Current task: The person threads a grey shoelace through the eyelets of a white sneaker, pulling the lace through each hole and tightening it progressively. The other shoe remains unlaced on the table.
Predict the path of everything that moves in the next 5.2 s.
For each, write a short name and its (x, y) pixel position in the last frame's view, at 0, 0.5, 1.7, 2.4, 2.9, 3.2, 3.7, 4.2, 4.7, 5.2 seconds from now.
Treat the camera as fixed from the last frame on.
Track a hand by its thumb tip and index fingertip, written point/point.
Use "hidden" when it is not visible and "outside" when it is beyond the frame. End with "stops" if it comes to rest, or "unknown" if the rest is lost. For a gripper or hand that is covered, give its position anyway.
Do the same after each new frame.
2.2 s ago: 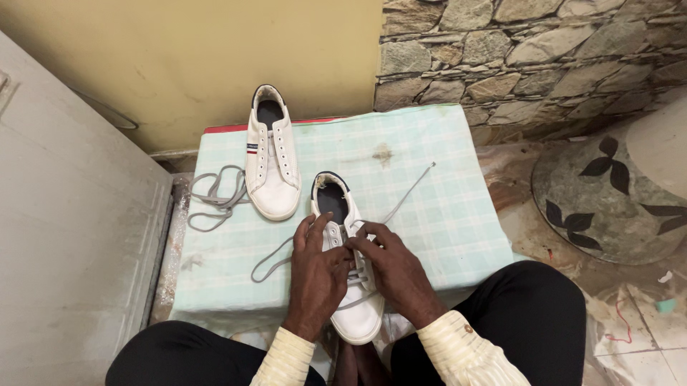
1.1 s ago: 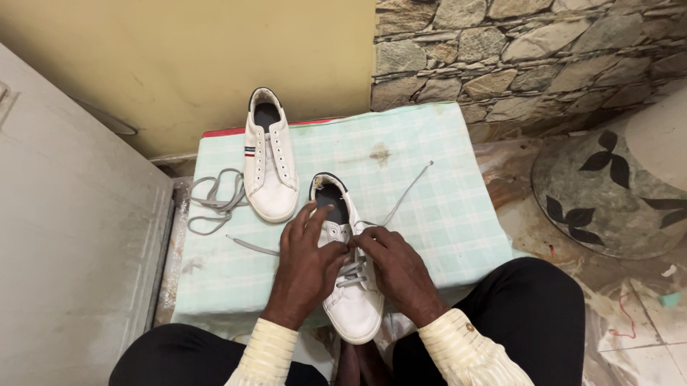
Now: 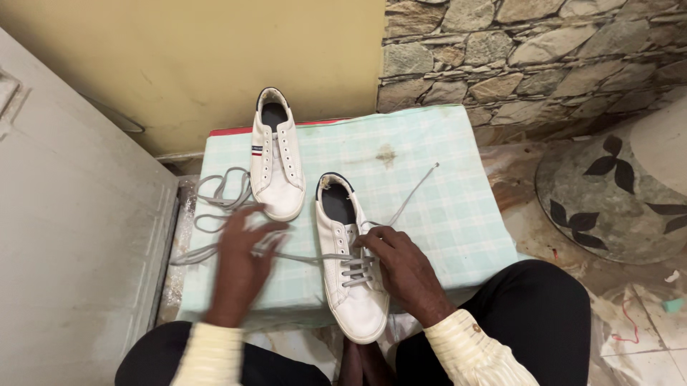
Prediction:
left hand: (282, 239)/(284, 226) (339, 264)/(334, 257) (328, 255)/(326, 256) (337, 265)/(328, 263) (334, 266)/(330, 262) (294, 253)/(291, 256) (290, 251)/(288, 249) (314, 261)/(310, 259) (303, 262)/(297, 263) (299, 263)/(294, 266)
right hand: (375, 260)/(358, 242) (375, 261)/(358, 242) (354, 282)/(353, 242) (354, 267)/(348, 254) (353, 269)/(351, 259) (395, 232)/(399, 225) (400, 230)/(404, 225) (383, 240)/(388, 236) (406, 235)/(408, 233) (411, 234)/(414, 233)

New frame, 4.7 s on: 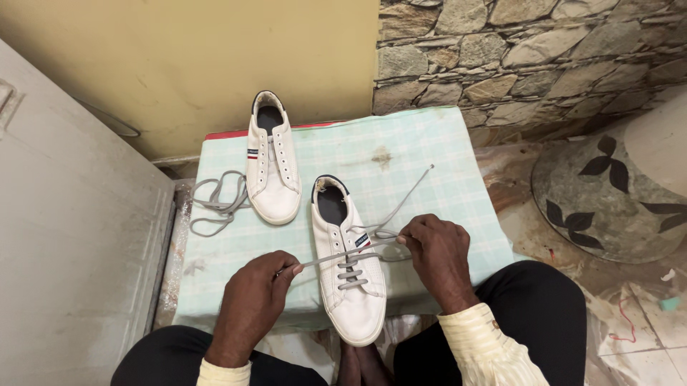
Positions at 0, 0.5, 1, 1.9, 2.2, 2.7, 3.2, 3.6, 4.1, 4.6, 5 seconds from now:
grey shoelace: (351, 257) (353, 256) (383, 233) (381, 234) (356, 262) (352, 263) (349, 267) stops
left hand: (298, 267)/(293, 268) (294, 268)/(289, 270) (338, 276)/(335, 271) (337, 274)/(335, 273) (332, 256)/(328, 251) (329, 250)/(334, 221) (325, 251)/(335, 242) (327, 255)/(333, 244) (329, 256)/(334, 246) (324, 254)/(335, 241) (322, 254)/(335, 242)
right hand: (401, 239)/(403, 237) (406, 238)/(409, 237) (343, 282)/(341, 264) (349, 275)/(350, 269) (364, 261)/(363, 253) (361, 257)/(363, 249) (356, 257)/(356, 251) (351, 254)/(353, 251) (348, 253)/(349, 249) stops

